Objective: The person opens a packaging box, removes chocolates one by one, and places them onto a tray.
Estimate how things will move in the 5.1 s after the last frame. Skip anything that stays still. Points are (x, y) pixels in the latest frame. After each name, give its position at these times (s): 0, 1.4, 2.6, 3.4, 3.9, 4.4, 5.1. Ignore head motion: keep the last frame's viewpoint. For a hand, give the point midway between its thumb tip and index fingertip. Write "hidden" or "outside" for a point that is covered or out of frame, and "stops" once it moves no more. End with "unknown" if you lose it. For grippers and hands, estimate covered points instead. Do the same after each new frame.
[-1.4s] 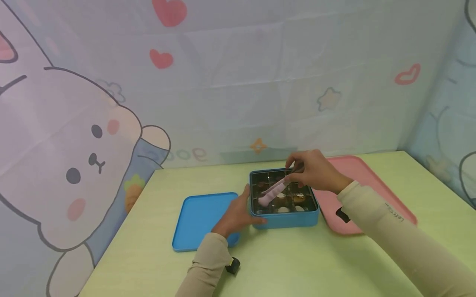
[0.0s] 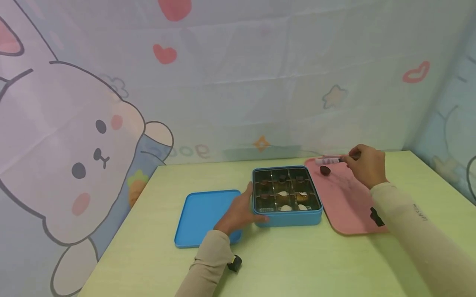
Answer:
pink-tipped tongs: (338, 160) (275, 183) (297, 165) (358, 167) (360, 169) (364, 172) (357, 159)
brown rectangular chocolate: (265, 196) (265, 196) (269, 177) (339, 171) (333, 169) stops
right hand: (337, 155) (273, 180) (298, 161) (358, 162) (355, 165) (361, 171) (357, 155)

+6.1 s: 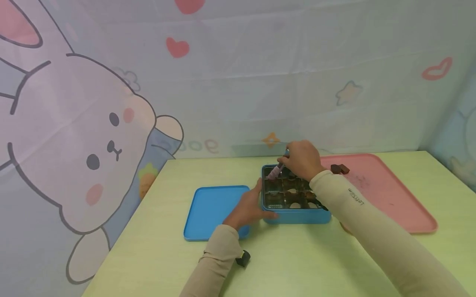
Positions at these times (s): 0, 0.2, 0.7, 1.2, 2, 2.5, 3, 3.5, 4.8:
pink-tipped tongs: (280, 166) (279, 167) (280, 165) (278, 168) (277, 165) (278, 168) (288, 161) (367, 156) (327, 173)
brown rectangular chocolate: (271, 179) (271, 179) (271, 179) (271, 179) (271, 179) (271, 179) (269, 175) (334, 162) hidden
right hand: (279, 161) (275, 161) (278, 158) (276, 160) (277, 158) (276, 162) (291, 155) (370, 152) (334, 166)

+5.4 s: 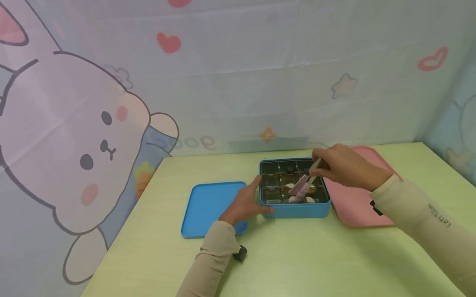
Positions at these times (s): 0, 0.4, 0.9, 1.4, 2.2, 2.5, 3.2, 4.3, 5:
pink-tipped tongs: (307, 179) (305, 182) (316, 175) (362, 167) (362, 176) (365, 173) (319, 168) (299, 170) hidden
white oval chocolate: (293, 200) (292, 200) (291, 195) (338, 177) (334, 181) stops
right hand: (307, 172) (305, 178) (320, 169) (367, 163) (367, 170) (371, 167) (323, 163) (295, 163) unknown

